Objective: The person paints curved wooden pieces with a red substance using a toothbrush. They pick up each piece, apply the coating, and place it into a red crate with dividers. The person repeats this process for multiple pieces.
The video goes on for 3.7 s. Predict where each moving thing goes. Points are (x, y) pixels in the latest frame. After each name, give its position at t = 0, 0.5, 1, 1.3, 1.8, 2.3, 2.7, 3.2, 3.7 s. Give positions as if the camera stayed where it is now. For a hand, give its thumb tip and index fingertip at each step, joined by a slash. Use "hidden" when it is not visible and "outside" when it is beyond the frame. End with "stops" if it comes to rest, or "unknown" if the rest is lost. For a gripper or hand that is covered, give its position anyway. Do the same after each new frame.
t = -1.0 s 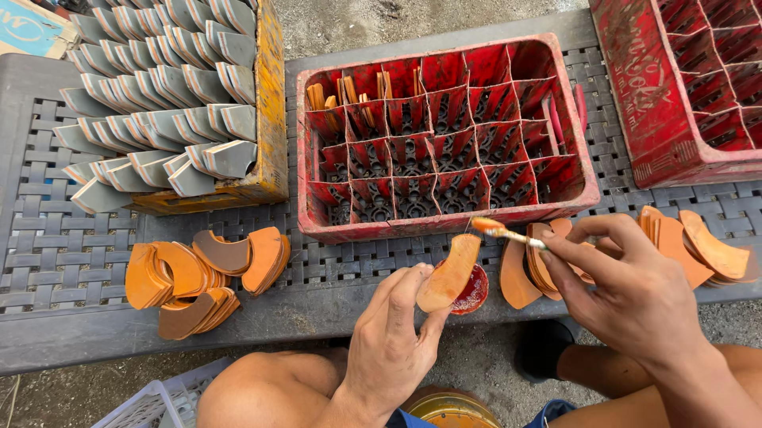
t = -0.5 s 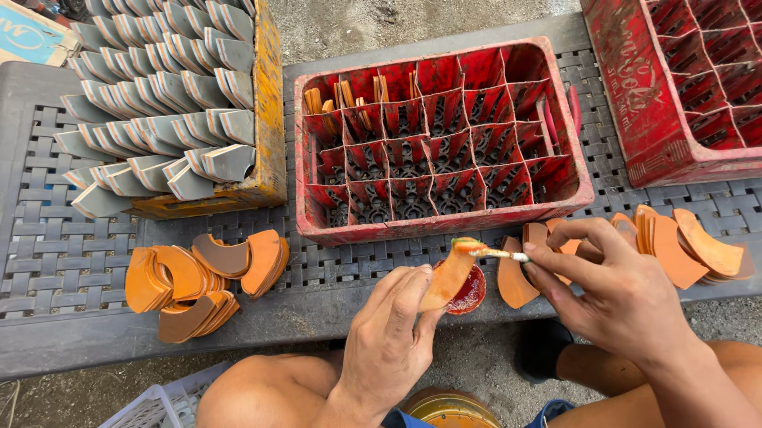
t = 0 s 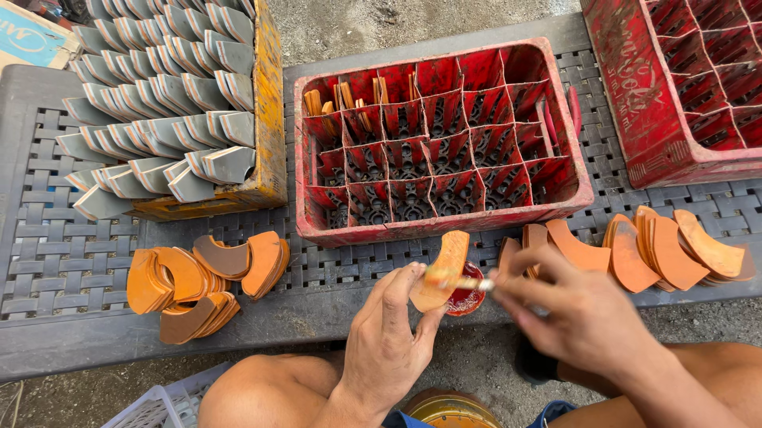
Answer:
curved orange wooden piece: (443, 270) (440, 269) (448, 276) (455, 278) (474, 304) (459, 285) (395, 271) (375, 271) (380, 281)
green and white toothbrush: (486, 284) (533, 267) (512, 268) (522, 270) (622, 269) (542, 289) (509, 252) (497, 296) (494, 338)
left hand: (445, 309)/(414, 263) (428, 298)/(421, 265) (426, 308)/(431, 269) (425, 311)/(433, 272) (462, 345)/(443, 275) (460, 323)/(436, 255) (401, 292)/(417, 271) (379, 289)/(393, 269) (379, 298)/(401, 282)
right hand: (507, 298)/(498, 278) (543, 284)/(538, 262) (527, 287)/(522, 263) (537, 299)/(526, 277) (553, 298)/(557, 259) (485, 319)/(497, 300) (488, 300)/(513, 263) (501, 316)/(517, 298) (512, 331)/(514, 348)

